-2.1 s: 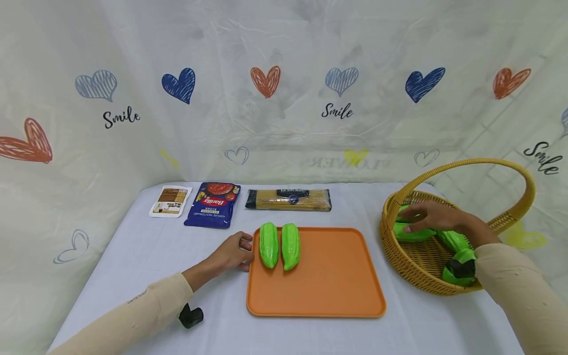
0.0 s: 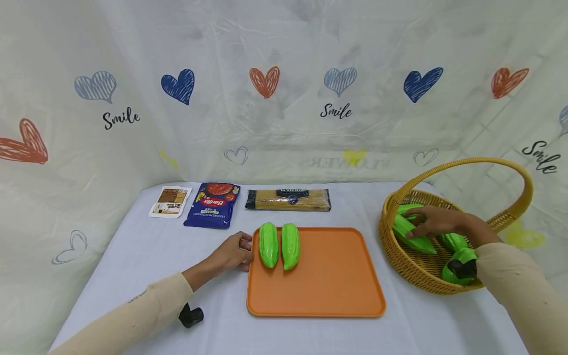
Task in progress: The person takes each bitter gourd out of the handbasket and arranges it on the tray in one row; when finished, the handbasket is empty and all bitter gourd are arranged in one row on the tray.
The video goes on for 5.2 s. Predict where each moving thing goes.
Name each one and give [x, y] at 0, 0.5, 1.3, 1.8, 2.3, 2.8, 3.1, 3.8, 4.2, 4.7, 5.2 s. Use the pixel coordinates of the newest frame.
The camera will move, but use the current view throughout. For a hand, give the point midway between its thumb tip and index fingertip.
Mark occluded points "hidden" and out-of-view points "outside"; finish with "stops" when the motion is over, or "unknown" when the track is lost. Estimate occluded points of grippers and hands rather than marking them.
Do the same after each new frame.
green bitter gourd: [414, 235] [415, 229] [419, 225] [423, 228] [429, 239] [425, 256] [418, 261] [385, 258] [365, 254] [345, 251] [334, 249]
right hand: [412, 227] [416, 220] [423, 210] [426, 211] [430, 220] [421, 237] [413, 242] [382, 241] [365, 237] [346, 235] [336, 234]

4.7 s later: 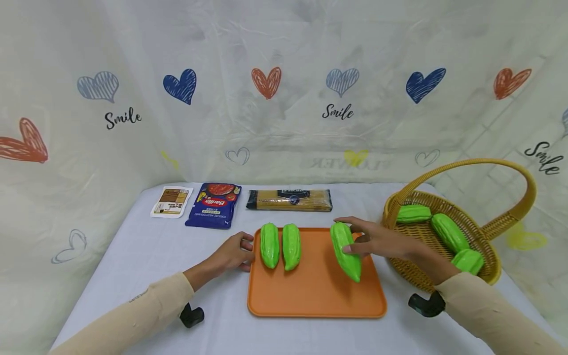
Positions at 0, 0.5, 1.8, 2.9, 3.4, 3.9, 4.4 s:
green bitter gourd: [346, 251] [335, 250] [313, 247] [306, 246] stops
right hand: [348, 236] [337, 235] [316, 234] [312, 232] [312, 233] [316, 230] [326, 230]

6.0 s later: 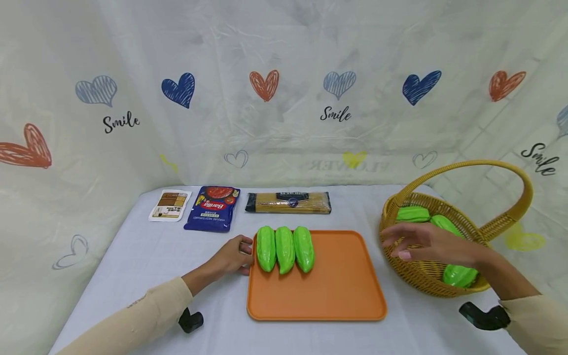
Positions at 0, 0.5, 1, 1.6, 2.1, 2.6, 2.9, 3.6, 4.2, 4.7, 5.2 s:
right hand: [402, 246] [420, 234] [426, 220] [431, 213] [434, 211] [435, 212] [439, 217] [441, 224] [442, 225] [441, 220] [439, 215]

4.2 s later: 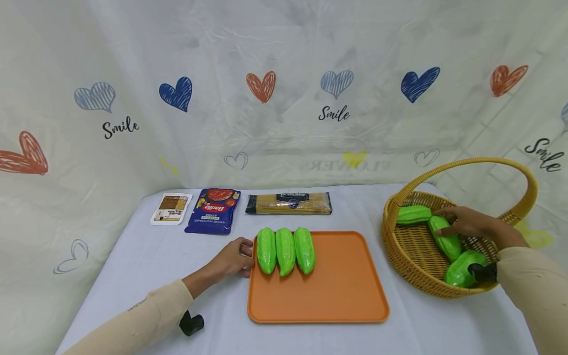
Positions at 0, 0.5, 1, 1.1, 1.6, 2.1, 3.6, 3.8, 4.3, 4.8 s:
green bitter gourd: [446, 238] [445, 234] [441, 230] [440, 230] [434, 229] [430, 236] [423, 260] [421, 261] [411, 263] [398, 263]
right hand: [444, 223] [444, 219] [442, 213] [441, 212] [437, 211] [432, 217] [421, 236] [420, 238] [411, 241] [397, 242]

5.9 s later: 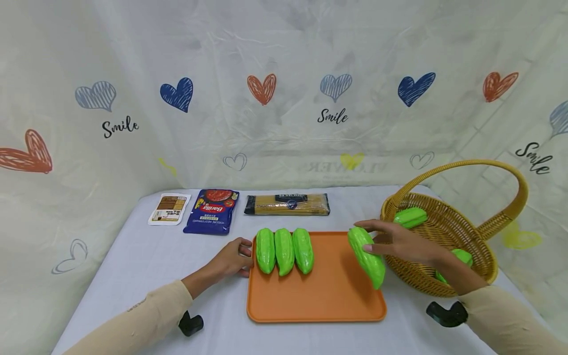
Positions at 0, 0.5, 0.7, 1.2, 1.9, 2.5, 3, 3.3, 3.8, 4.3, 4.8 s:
green bitter gourd: [367, 257] [354, 256] [351, 257] [345, 260] [332, 256] [325, 253] stops
right hand: [367, 238] [355, 239] [352, 240] [346, 241] [335, 237] [328, 235] [324, 235] [324, 235] [327, 233] [337, 230] [349, 232]

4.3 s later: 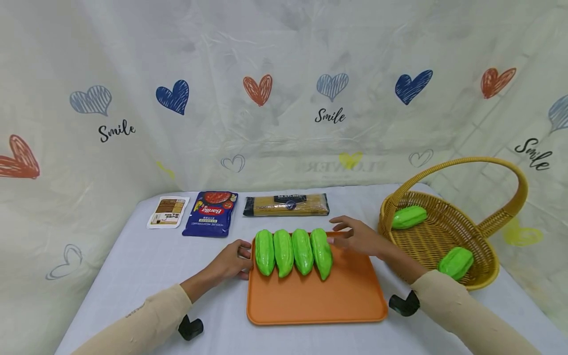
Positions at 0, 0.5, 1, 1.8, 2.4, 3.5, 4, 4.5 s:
right hand: [337, 231] [349, 233] [367, 237] [419, 231] [425, 204] [416, 210] [412, 216] [417, 213]

